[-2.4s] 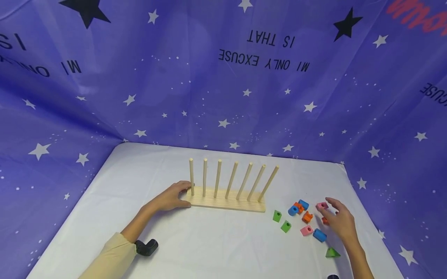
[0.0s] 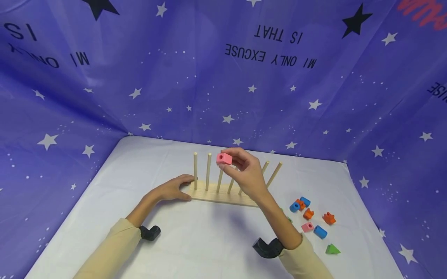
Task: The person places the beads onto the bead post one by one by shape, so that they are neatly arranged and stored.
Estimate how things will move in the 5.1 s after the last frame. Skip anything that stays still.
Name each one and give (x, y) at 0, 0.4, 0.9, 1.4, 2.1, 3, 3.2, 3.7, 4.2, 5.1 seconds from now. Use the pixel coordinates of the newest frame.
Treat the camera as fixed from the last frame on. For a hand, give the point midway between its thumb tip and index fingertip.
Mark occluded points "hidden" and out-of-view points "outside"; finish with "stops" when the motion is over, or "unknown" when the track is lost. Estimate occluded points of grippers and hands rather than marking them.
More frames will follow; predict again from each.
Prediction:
pink square bead: (224, 159) (202, 149) (196, 151) (195, 164) (196, 185) stops
pink square bead: (307, 227) (307, 227) (307, 227) (307, 227) (307, 227) (307, 227) (307, 227) (307, 227) (307, 225) (254, 178)
right hand: (221, 160) (198, 151) (192, 152) (193, 164) (195, 185) (229, 198) (267, 205) (310, 225) (308, 226) (254, 180)

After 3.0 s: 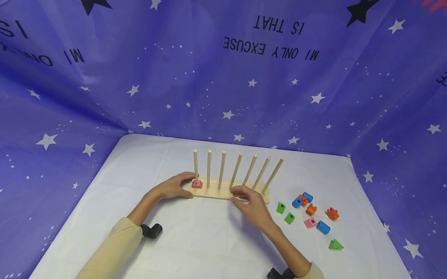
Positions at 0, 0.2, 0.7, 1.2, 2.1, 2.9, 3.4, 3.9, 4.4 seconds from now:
pink square bead: (310, 222) (310, 222) (310, 222) (309, 222) (254, 175) (196, 148) (194, 150) (194, 160) (196, 181)
right hand: (231, 196) (269, 202) (312, 221) (311, 223) (254, 178) (196, 149) (192, 150) (195, 158) (194, 179)

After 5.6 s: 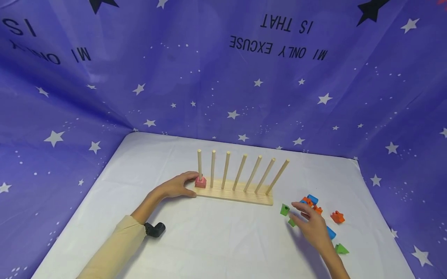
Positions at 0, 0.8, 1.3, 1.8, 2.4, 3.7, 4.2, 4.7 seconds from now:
green triangular bead: (292, 222) (291, 223) (284, 212) (254, 182) (219, 152) (212, 181) (212, 184) (211, 186)
right hand: (289, 211) (291, 225) (286, 214) (256, 184) (219, 152) (210, 181) (210, 185) (215, 184)

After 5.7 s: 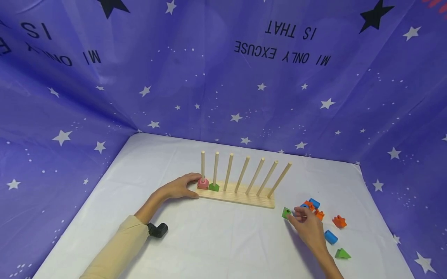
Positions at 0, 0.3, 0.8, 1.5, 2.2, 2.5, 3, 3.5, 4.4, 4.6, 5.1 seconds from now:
green triangular bead: (286, 213) (284, 212) (277, 208) (245, 178) (217, 146) (213, 150) (215, 150) (217, 151) (215, 166) (215, 173) (214, 182)
right hand: (290, 214) (285, 216) (278, 210) (247, 180) (218, 147) (214, 149) (216, 150) (218, 152) (215, 166) (214, 173) (213, 183)

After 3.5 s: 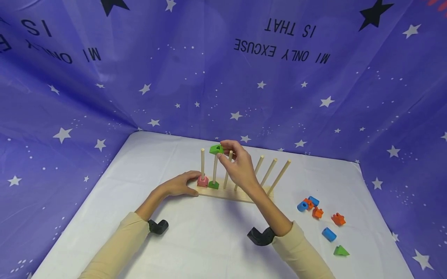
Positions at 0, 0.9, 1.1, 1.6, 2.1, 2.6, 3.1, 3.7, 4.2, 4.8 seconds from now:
green triangular bead: (217, 149) (215, 164) (214, 171) (214, 180) stops
right hand: (217, 150) (214, 164) (213, 171) (212, 181) (212, 182) (217, 183) (251, 196) (328, 230) (344, 256) (339, 254)

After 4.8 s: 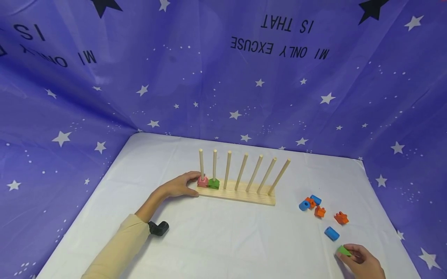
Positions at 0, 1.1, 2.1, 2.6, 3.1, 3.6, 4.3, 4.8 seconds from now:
green triangular bead: (344, 252) (267, 182) (215, 151) (214, 168) (214, 179) stops
right hand: (342, 253) (265, 183) (212, 150) (211, 168) (211, 179) (225, 187) (327, 228) (334, 234)

